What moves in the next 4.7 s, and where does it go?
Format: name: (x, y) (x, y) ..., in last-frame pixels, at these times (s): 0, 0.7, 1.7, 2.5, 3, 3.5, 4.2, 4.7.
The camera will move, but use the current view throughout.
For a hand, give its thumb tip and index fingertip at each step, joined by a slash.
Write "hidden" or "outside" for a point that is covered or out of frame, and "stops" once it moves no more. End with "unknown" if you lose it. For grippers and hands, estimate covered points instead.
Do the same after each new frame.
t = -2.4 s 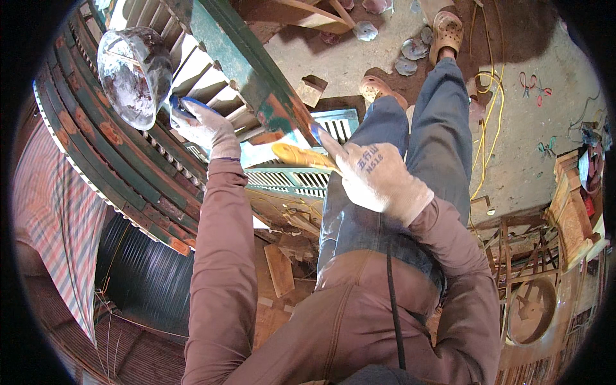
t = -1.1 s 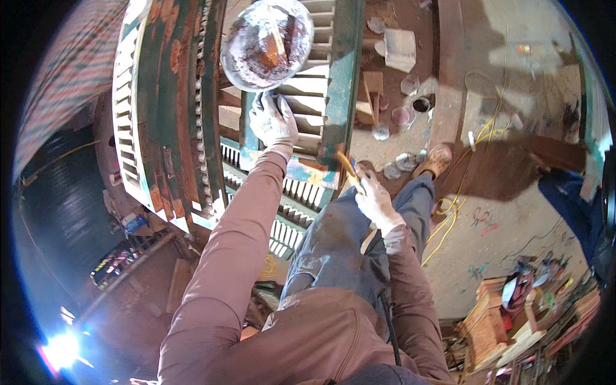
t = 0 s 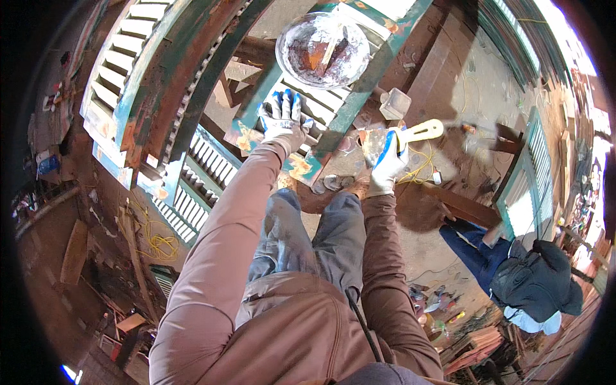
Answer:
yellow-handled putty knife: (399, 138) (351, 158) (351, 169) (392, 218) (410, 242) (407, 244) (400, 266) (432, 249)
left hand: (308, 122)/(296, 99) (305, 126)/(293, 99) (317, 125)/(304, 100) (339, 152)/(340, 135) (335, 155)/(339, 136) (339, 164)/(332, 131) (337, 171)/(329, 134) (333, 161)/(320, 127)
right hand: (392, 134)/(399, 126) (348, 144)/(353, 139) (348, 167)/(345, 149) (387, 204)/(395, 185) (409, 233)/(418, 219) (408, 233)/(416, 219) (406, 256)/(417, 247) (440, 239)/(452, 225)

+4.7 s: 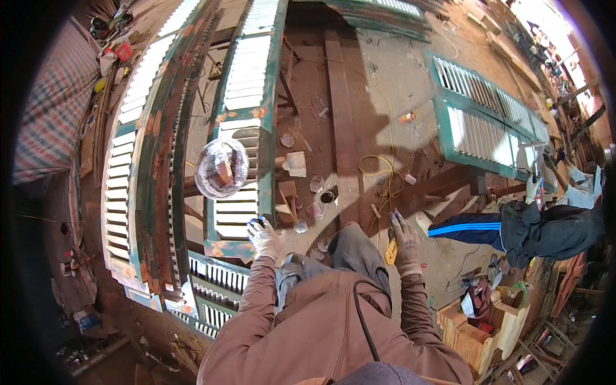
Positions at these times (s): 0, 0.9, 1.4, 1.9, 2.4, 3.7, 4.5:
yellow-handled putty knife: (392, 246) (429, 177) (414, 96) (396, 53) (345, 5) (407, 11) outside
clear plastic bowl of filler with mixing stick: (222, 168) (222, 168) (222, 153) (227, 124) outside outside outside
left hand: (283, 233)/(260, 217) (274, 237)/(246, 233) (224, 205)/(234, 208) (245, 189)/(246, 192) (210, 93)/(214, 91) (320, 13)/(324, 16) outside
right hand: (394, 234)/(394, 216) (422, 168)/(422, 158) (411, 93)/(410, 85) (393, 54)/(389, 46) (340, 6)/outside (406, 11)/(407, 10) outside

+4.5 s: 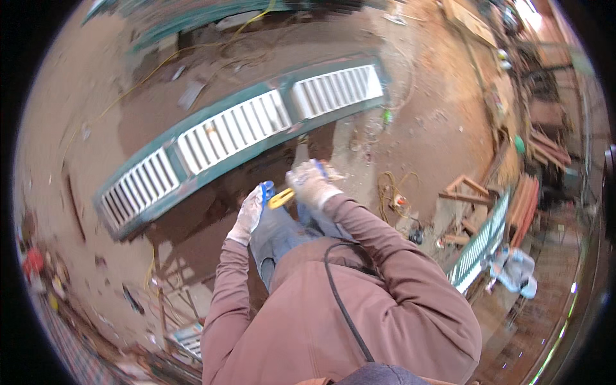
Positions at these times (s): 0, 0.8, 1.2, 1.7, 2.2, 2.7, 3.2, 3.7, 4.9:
yellow-handled putty knife: (296, 191) (332, 93) (358, 136) (387, 105) (452, 86) (438, 106) (275, 235) (286, 195) (292, 266)
green air blow gun with hose: (387, 117) (387, 117) (387, 117) (410, 98) (410, 79) (399, 89) (437, 101) (425, 82) (236, 127)
left hand: (262, 190)/(270, 185) (345, 109)/(338, 112) (370, 145)/(365, 142) (398, 113)/(393, 109) (457, 95)/(448, 94) (437, 122)/(430, 117) (300, 241)/(293, 246) (308, 211)/(302, 217) (312, 255)/(313, 256)
right hand: (298, 185)/(297, 180) (378, 136)/(383, 142) (359, 139)/(352, 141) (414, 120)/(408, 118) (454, 112)/(438, 109) (410, 83)/(403, 84) (451, 99)/(447, 94) (435, 84)/(433, 80) (247, 132)/(239, 125)

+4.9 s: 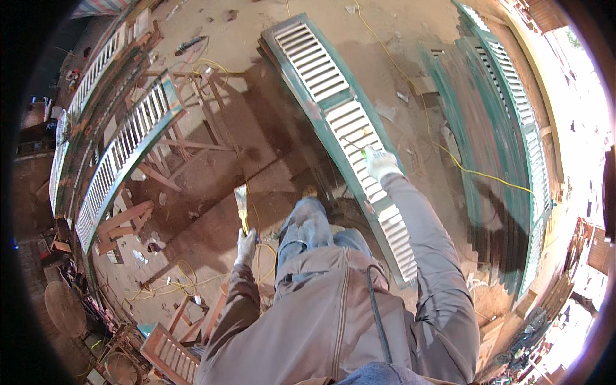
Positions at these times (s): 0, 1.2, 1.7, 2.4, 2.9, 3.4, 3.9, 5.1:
yellow-handled putty knife: (243, 209) (256, 232) (275, 212) (270, 230) (276, 170) (307, 138) (305, 143) (295, 165)
green air blow gun with hose: (366, 152) (361, 109) (424, 274) (414, 293) hidden hidden hidden hidden
green shutter with white louvers: (356, 146) (356, 146) (356, 146) (356, 146) (356, 146) (356, 146) (357, 152) (342, 165)
left hand: (255, 228)/(253, 229) (264, 252)/(262, 253) (273, 234)/(270, 232) (276, 253)/(272, 250) (290, 188)/(290, 191) (321, 145)/(318, 151) (318, 147)/(319, 152) (304, 165)/(306, 170)
right hand: (370, 160)/(373, 152) (365, 113)/(369, 109) (428, 278)/(429, 278) (418, 301)/(421, 300) (398, 245)/(403, 244) (399, 166)/(403, 171) (396, 170)/(405, 170) (390, 189)/(400, 190)

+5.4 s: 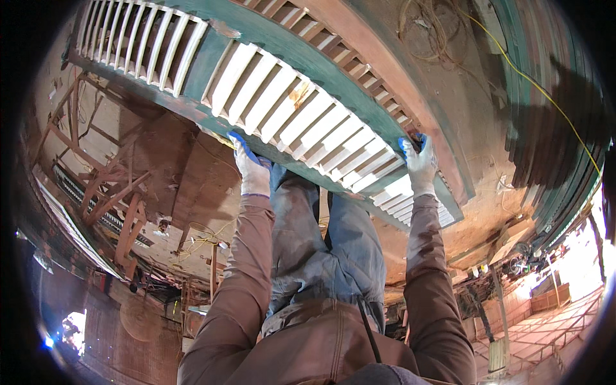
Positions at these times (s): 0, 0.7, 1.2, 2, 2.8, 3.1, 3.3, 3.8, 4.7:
yellow-handled putty knife: (221, 140) (183, 126) (194, 212) (223, 235) (179, 256) (167, 265) (164, 261) (137, 236) (124, 234)
green shutter with white louvers: (298, 114) (312, 123) (362, 183) (378, 203) (168, 225) (137, 234) (125, 228) (97, 194) (96, 201)
left hand: (233, 135)/(244, 132) (207, 115)/(210, 114) (225, 207)/(229, 195) (242, 228)/(251, 224) (167, 256)/(177, 244) (156, 263)/(161, 256) (153, 258)/(156, 251) (126, 233)/(128, 223) (116, 232)/(120, 224)
right hand: (402, 141)/(418, 137) (408, 135)/(419, 136) (466, 190)/(464, 193) (511, 194)/(515, 195) (145, 202)/(161, 157) (74, 213)/(77, 180) (65, 205)/(65, 180) (55, 162)/(56, 146) (69, 182)/(70, 171)

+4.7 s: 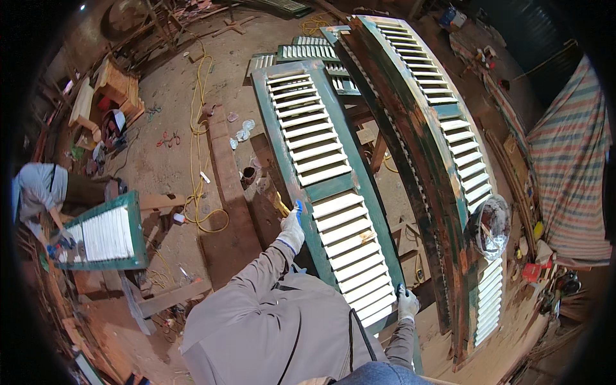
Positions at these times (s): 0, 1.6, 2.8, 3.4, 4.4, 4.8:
yellow-handled putty knife: (280, 204) (271, 192) (353, 358) outside outside outside
clear plastic bowl of filler with mixing stick: (492, 227) (492, 227) (488, 223) (432, 316) (377, 374) (373, 368)
left hand: (295, 203)/(296, 211) (287, 198)/(272, 200) (476, 218)/(472, 222) (416, 294)/(416, 295) (361, 364)/(384, 354) (360, 353)/(377, 347)
right hand: (401, 287)/(403, 293) (381, 282)/(400, 273) (359, 354)/(365, 355) outside (377, 379)/(378, 378) outside/(373, 383)

